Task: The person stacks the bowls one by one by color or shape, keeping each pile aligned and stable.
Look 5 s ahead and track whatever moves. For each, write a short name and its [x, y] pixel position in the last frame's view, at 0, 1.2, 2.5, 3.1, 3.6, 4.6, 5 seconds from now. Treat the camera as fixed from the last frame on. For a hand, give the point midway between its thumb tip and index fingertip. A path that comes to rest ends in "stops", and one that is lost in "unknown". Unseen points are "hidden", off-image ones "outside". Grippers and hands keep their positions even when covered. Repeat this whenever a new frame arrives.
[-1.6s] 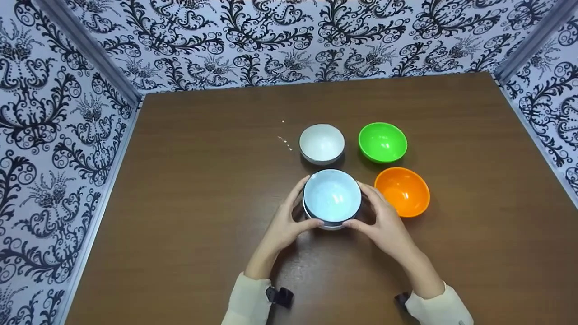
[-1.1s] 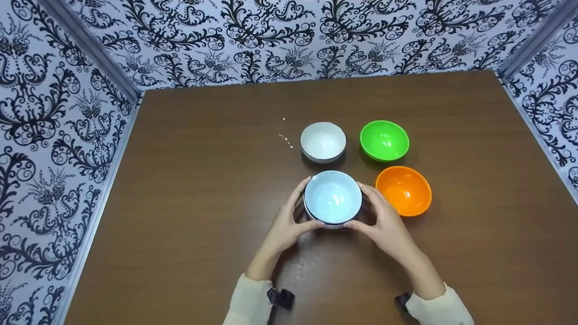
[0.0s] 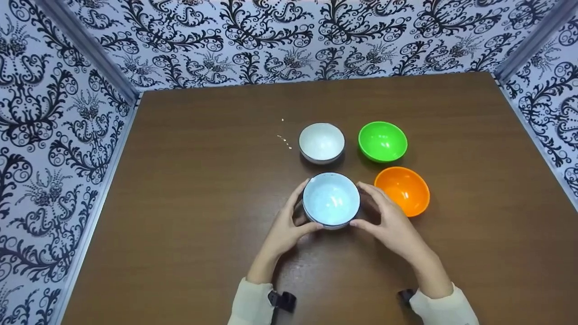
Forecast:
right hand: [355, 205] [428, 191] [424, 198] [421, 199] [421, 199] [423, 197] [423, 194]

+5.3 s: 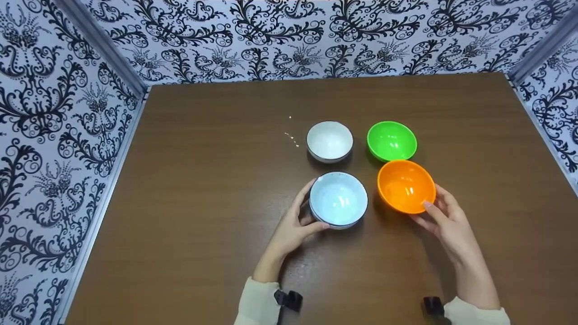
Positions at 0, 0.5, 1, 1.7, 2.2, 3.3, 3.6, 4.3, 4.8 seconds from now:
orange plastic bowl: [406, 187] [398, 181] [392, 177] [385, 175] [379, 176] [353, 181] [349, 185] [347, 190] [343, 193]
left hand: [326, 203] [326, 204] [325, 203] [327, 203] [337, 191] [333, 190] [330, 192] [328, 198] [326, 200]
right hand: [429, 194] [419, 189] [413, 183] [407, 182] [403, 181] [371, 195] [367, 198] [363, 203] [359, 205]

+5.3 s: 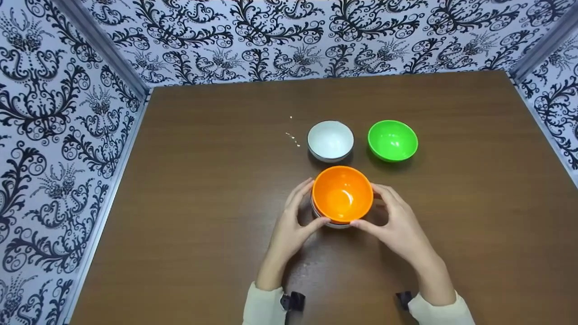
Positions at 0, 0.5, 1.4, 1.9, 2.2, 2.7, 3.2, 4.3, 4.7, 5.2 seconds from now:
right hand: [359, 206] [358, 206] [357, 206] [361, 203] [360, 205] [364, 203] [371, 199] [383, 184] [386, 182] [390, 180]

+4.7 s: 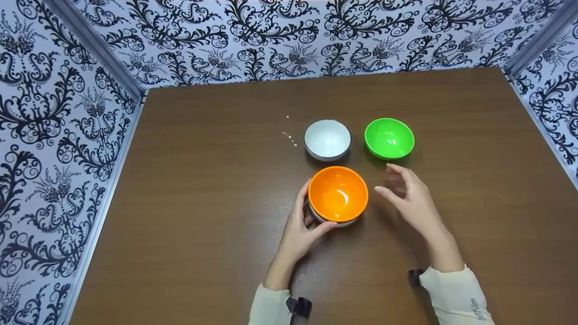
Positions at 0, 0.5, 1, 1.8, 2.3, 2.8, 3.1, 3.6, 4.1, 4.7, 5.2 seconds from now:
right hand: [384, 180] [387, 178] [392, 176] [407, 164] [412, 154] [411, 147] [410, 143] [406, 140] [409, 142] [408, 145] [411, 147]

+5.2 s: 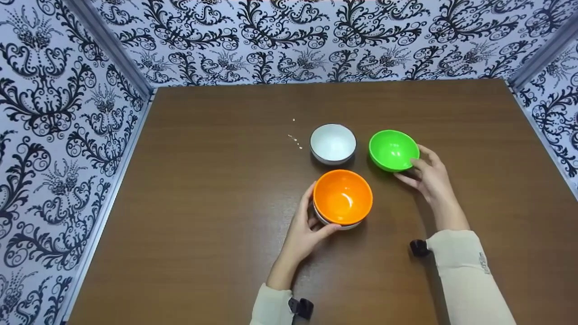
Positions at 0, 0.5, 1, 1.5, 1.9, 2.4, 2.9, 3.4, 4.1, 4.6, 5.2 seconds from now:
green plastic bowl: [394, 151] [393, 157] [393, 158] [393, 158] [392, 157] [391, 155] [388, 154] [384, 155] [374, 163] [369, 168] [365, 171]
left hand: [330, 204] [330, 204] [330, 204] [330, 204] [330, 205] [329, 204] [330, 204] [330, 204] [330, 204] [329, 201] [331, 190]
right hand: [416, 154] [415, 159] [415, 159] [415, 158] [414, 157] [412, 155] [410, 153] [406, 155] [398, 160] [393, 164] [389, 165]

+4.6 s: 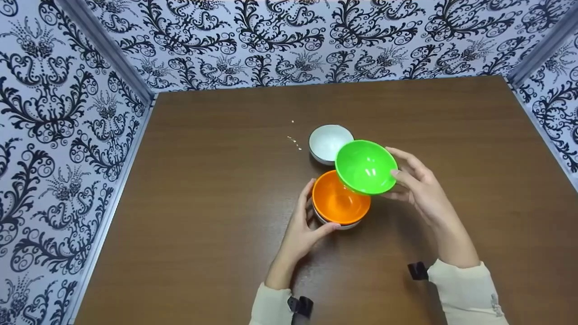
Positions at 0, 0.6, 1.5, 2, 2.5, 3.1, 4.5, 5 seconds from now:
green plastic bowl: [367, 167] [362, 170] [354, 173] [348, 176] [347, 180] [345, 183] [344, 192] [343, 194]
left hand: [328, 201] [329, 190] [337, 188] [331, 186] unknown
right hand: [391, 162] [387, 164] [379, 169] [372, 179] [366, 188] [364, 192] [362, 200] [361, 202]

